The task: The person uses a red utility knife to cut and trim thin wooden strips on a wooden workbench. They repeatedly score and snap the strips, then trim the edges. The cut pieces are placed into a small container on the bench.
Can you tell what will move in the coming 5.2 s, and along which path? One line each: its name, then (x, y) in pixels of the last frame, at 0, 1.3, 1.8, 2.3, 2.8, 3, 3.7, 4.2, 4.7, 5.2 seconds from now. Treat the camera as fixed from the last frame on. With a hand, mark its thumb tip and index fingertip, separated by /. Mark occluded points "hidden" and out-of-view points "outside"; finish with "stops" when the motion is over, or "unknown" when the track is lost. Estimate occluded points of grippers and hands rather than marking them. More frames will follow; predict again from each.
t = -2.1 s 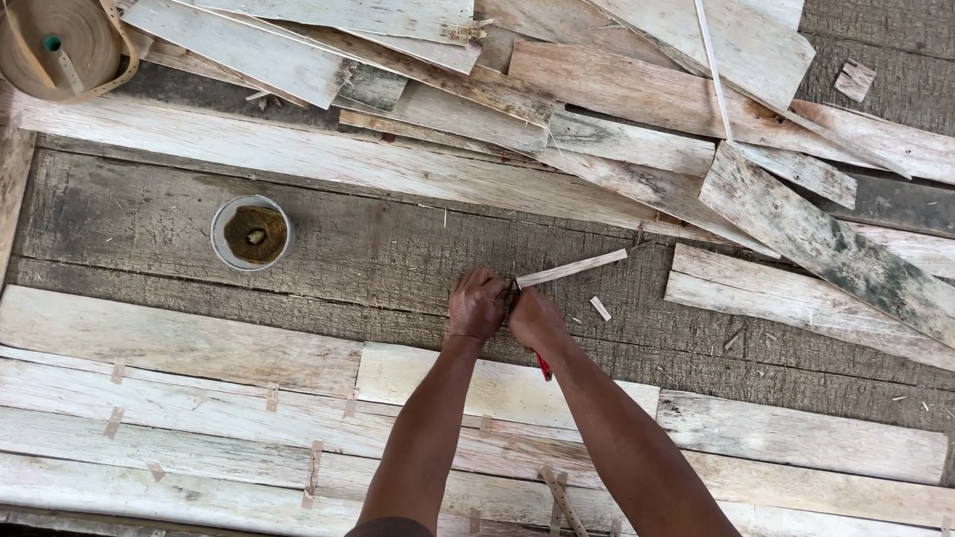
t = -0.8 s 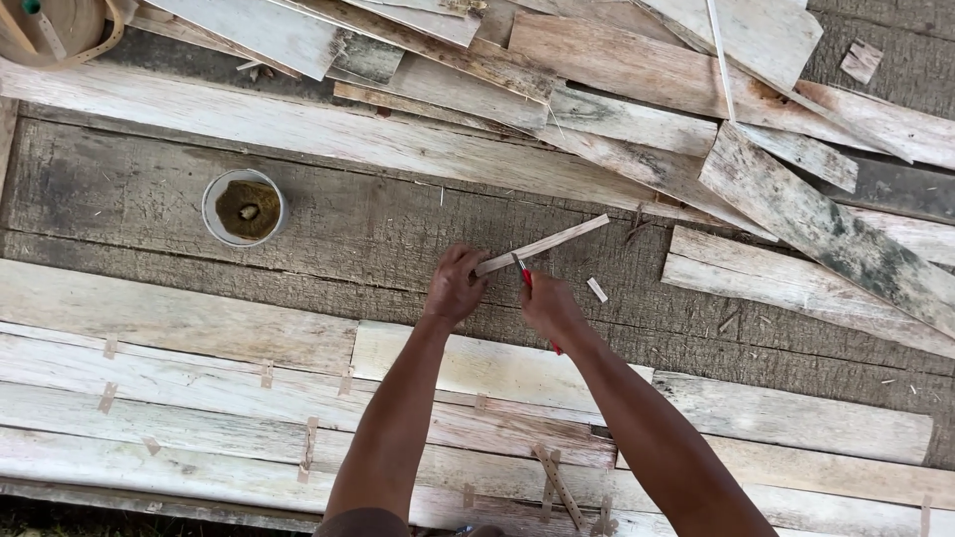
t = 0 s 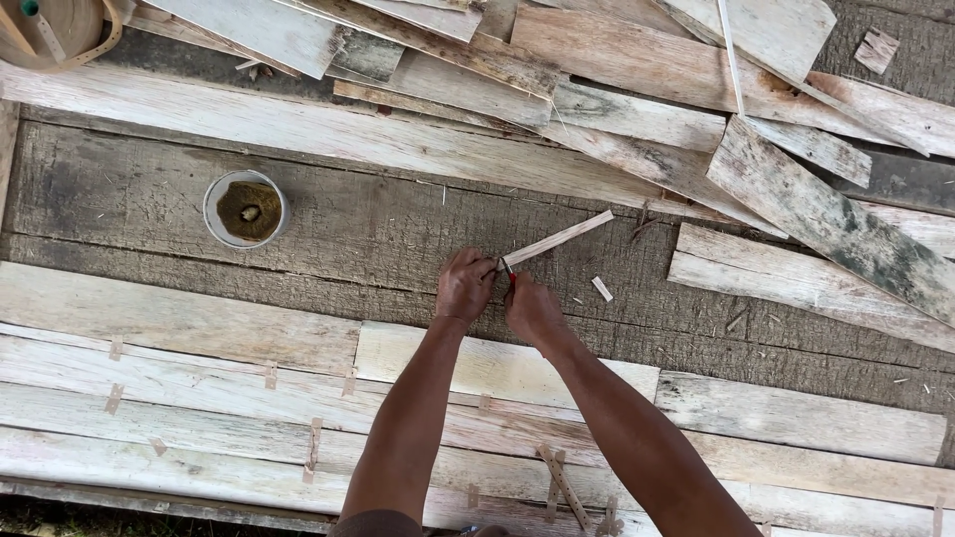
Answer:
red utility knife: (515, 292) (514, 294) (519, 313) (538, 311) (524, 310) (521, 305) (518, 301) (516, 303) (547, 327) (544, 295)
long thin wooden strip: (557, 239) (557, 242) (556, 251) (558, 257) (556, 250) (559, 248) (559, 249) (560, 252) (577, 281) (577, 281)
left hand: (492, 270)/(495, 266) (493, 262)/(492, 268) (495, 262)/(486, 274) (499, 271)/(489, 270) (496, 272)/(494, 271) (495, 272)/(495, 271) (490, 270)/(494, 280) (492, 270)/(496, 281) (498, 279)/(493, 268) (505, 281)/(508, 280)
right hand: (515, 291)/(521, 280) (507, 294)/(520, 280) (507, 311)/(519, 312) (531, 295)/(533, 294) (518, 299)/(521, 292) (515, 295)/(519, 286) (514, 298)/(520, 290) (505, 307)/(515, 305) (533, 318)/(532, 324) (518, 289)/(525, 272)

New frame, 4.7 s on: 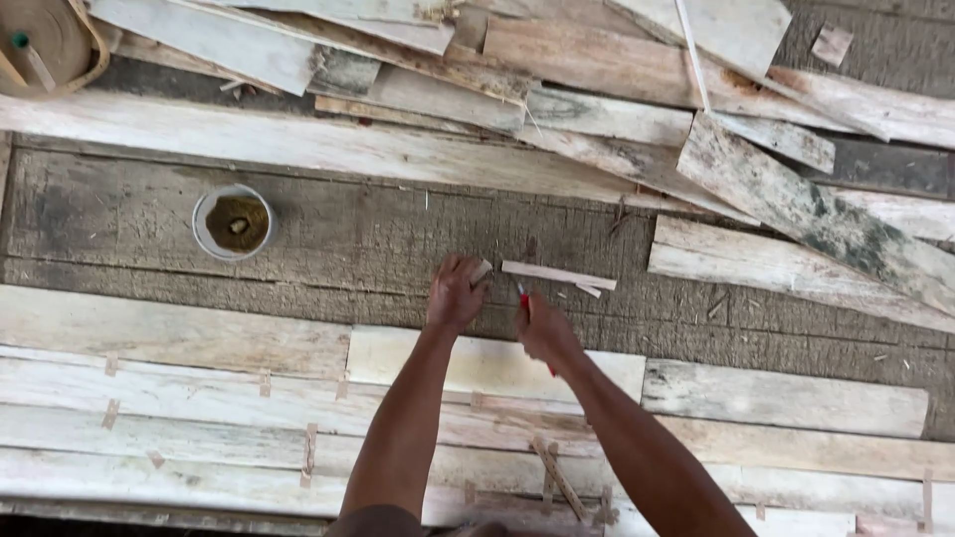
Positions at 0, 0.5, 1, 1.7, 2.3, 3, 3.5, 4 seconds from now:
red utility knife: (533, 321) (528, 290) (579, 353) (667, 448) (665, 444) (643, 436) (638, 427) (634, 425)
small wooden veneer piece: (480, 272) (491, 278) (537, 329) (610, 429) (629, 426) (605, 415) stops
left hand: (484, 278)/(478, 268) (488, 278)/(492, 277) (532, 336)/(528, 312) (600, 423)/(605, 414) (624, 433)/(628, 416) (591, 431)/(595, 412) (587, 425)/(588, 415) (585, 425)/(589, 413)
right hand: (518, 312)/(518, 319) (502, 285)/(508, 268) (554, 342)/(553, 337) (644, 433)/(642, 420) (638, 446)/(635, 422) (622, 429)/(627, 421) (625, 432)/(622, 420) (624, 432)/(618, 419)

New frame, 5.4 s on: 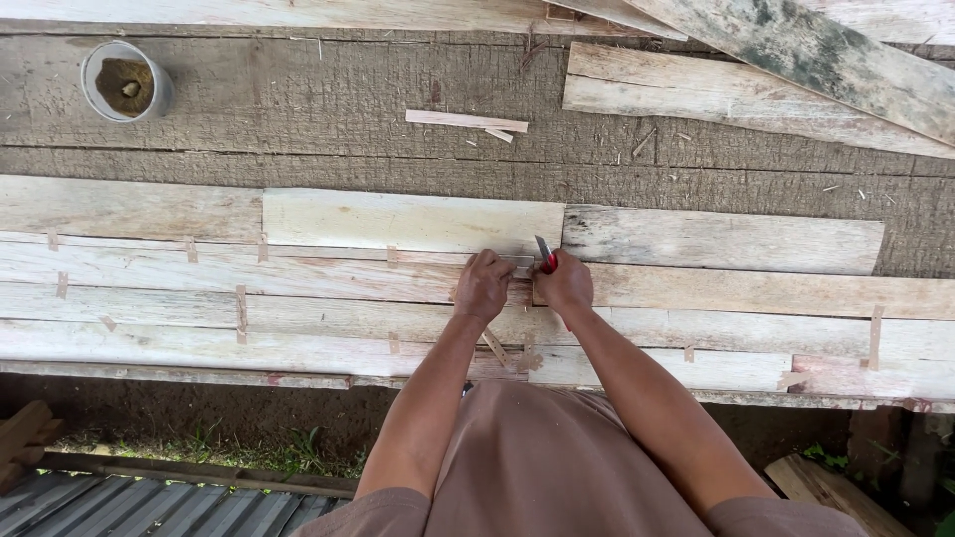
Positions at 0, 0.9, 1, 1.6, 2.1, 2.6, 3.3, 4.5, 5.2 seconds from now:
red utility knife: (549, 264) (552, 268) (551, 267) (493, 217) (403, 145) (406, 136) (386, 146) (385, 152) (386, 155)
small wooden veneer piece: (522, 272) (521, 271) (522, 270) (457, 194) (376, 142) (356, 125) (363, 127) stops
left hand: (509, 277)/(512, 272) (512, 271)/(508, 270) (513, 273)/(508, 273) (453, 207)/(451, 204) (370, 178)/(353, 148) (365, 142)/(351, 123) (367, 135)/(363, 126) (368, 138)/(368, 136) (365, 148)/(366, 133)
right hand: (539, 274)/(544, 273) (535, 276)/(545, 276) (533, 275)/(544, 275) (462, 205)/(469, 198) (381, 150)/(385, 142) (385, 129)/(399, 134) (372, 135)/(378, 135) (364, 133)/(374, 138) (362, 134)/(375, 140)

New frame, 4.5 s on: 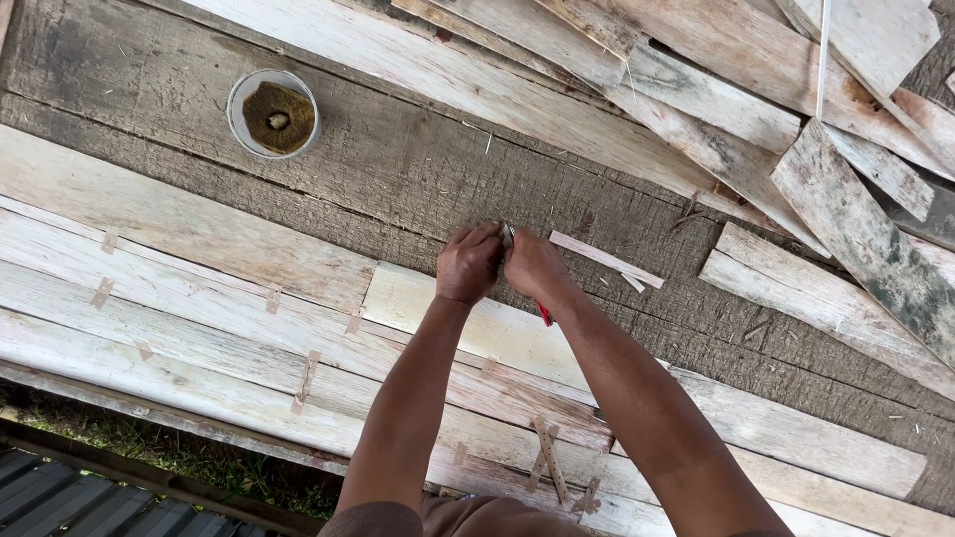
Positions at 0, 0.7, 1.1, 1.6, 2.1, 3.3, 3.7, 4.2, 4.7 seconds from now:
red utility knife: (524, 270) (526, 276) (524, 279) (523, 286) (527, 294) (529, 293) (533, 309) (531, 284) (583, 321)
left hand: (502, 242)/(503, 240) (494, 250)/(501, 235) (495, 248)/(501, 233) (497, 243)/(501, 235) (501, 246)/(499, 238) (504, 243)/(500, 249) (496, 244)/(495, 245) (493, 235)/(496, 214) (489, 251)/(487, 239)
right hand: (512, 247)/(513, 248) (512, 250)/(515, 253) (513, 260)/(513, 257) (512, 264)/(512, 264) (512, 277)/(513, 281) (509, 277)/(514, 274) (514, 292)/(518, 292) (528, 283)/(530, 279) (568, 297)/(567, 304)

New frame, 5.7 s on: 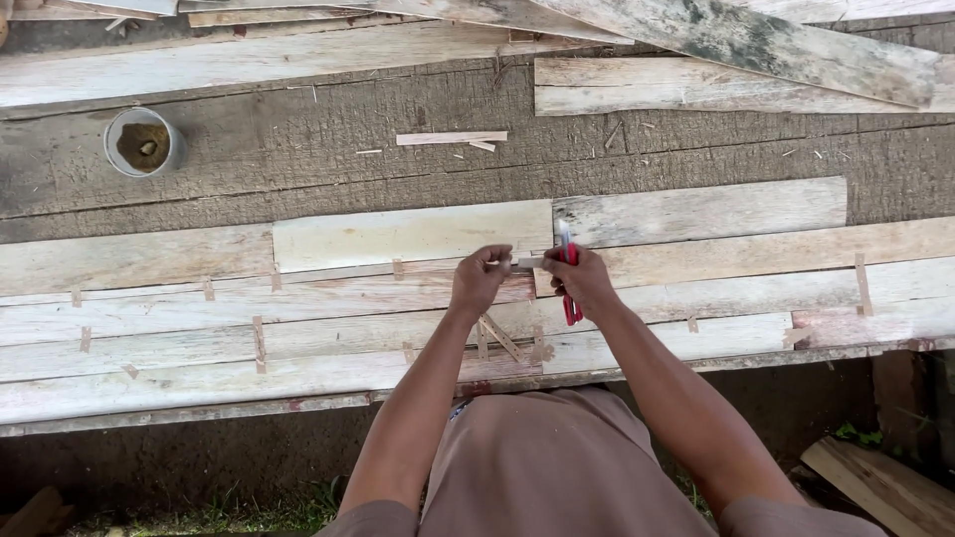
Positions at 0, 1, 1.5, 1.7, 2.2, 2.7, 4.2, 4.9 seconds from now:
red utility knife: (570, 273) (539, 255) (548, 256) (545, 255) (545, 248) (545, 253) (551, 276) (528, 244)
left hand: (509, 266)/(511, 251) (510, 273)/(508, 271) (513, 273)/(511, 267) (514, 273)/(510, 267) (511, 270)/(508, 275) (519, 296)/(515, 265) (514, 327)/(496, 290) (493, 299)/(483, 275)
right hand: (543, 265)/(547, 258) (529, 264)/(527, 260) (531, 266)/(538, 259) (531, 265)/(538, 258) (532, 257)/(540, 258) (531, 269)/(540, 260) (544, 285)/(544, 269) (518, 255)/(521, 241)

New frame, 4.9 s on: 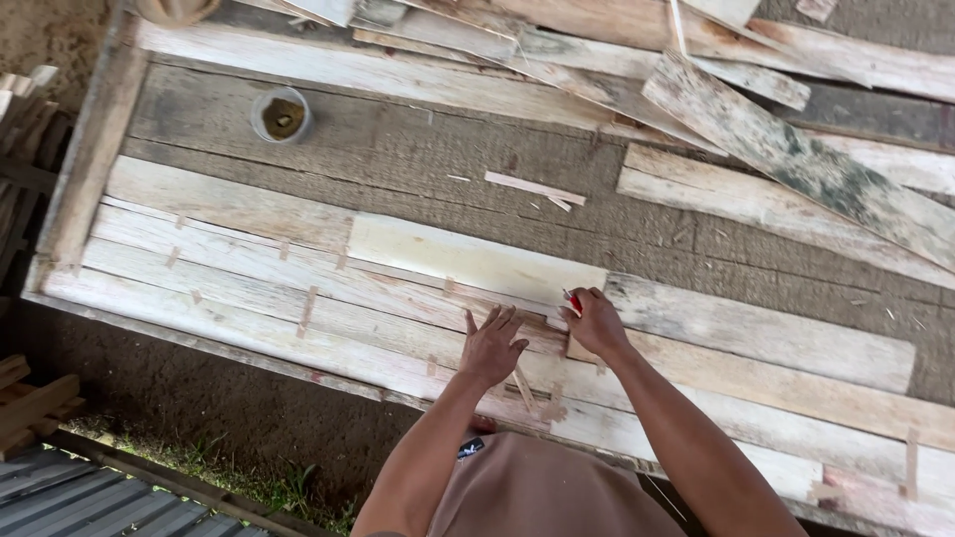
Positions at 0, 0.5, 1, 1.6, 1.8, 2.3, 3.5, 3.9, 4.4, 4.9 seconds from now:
red utility knife: (575, 303) (437, 217) (329, 209) (288, 204) (248, 165) (137, 27) outside (157, 1) (145, 18) (175, 43)
roll of brown paper tape: (176, 6) (176, 6) (176, 6) (176, 6) (176, 6) (176, 6) outside outside outside outside
left hand: (527, 341)/(524, 316) (383, 263)/(381, 251) (291, 233)/(291, 225) (206, 232)/(210, 228) (171, 183)/(178, 178) (87, 32)/(93, 23) outside outside (136, 11)/outside (170, 35)/(168, 35)
right hand: (563, 310)/(569, 298) (432, 230)/(440, 213) (322, 215)/(327, 203) (278, 208)/(288, 205) (235, 166)/(245, 164) (119, 28)/(135, 24) outside outside/(152, 2) (126, 14)/(136, 20) (164, 40)/(166, 42)

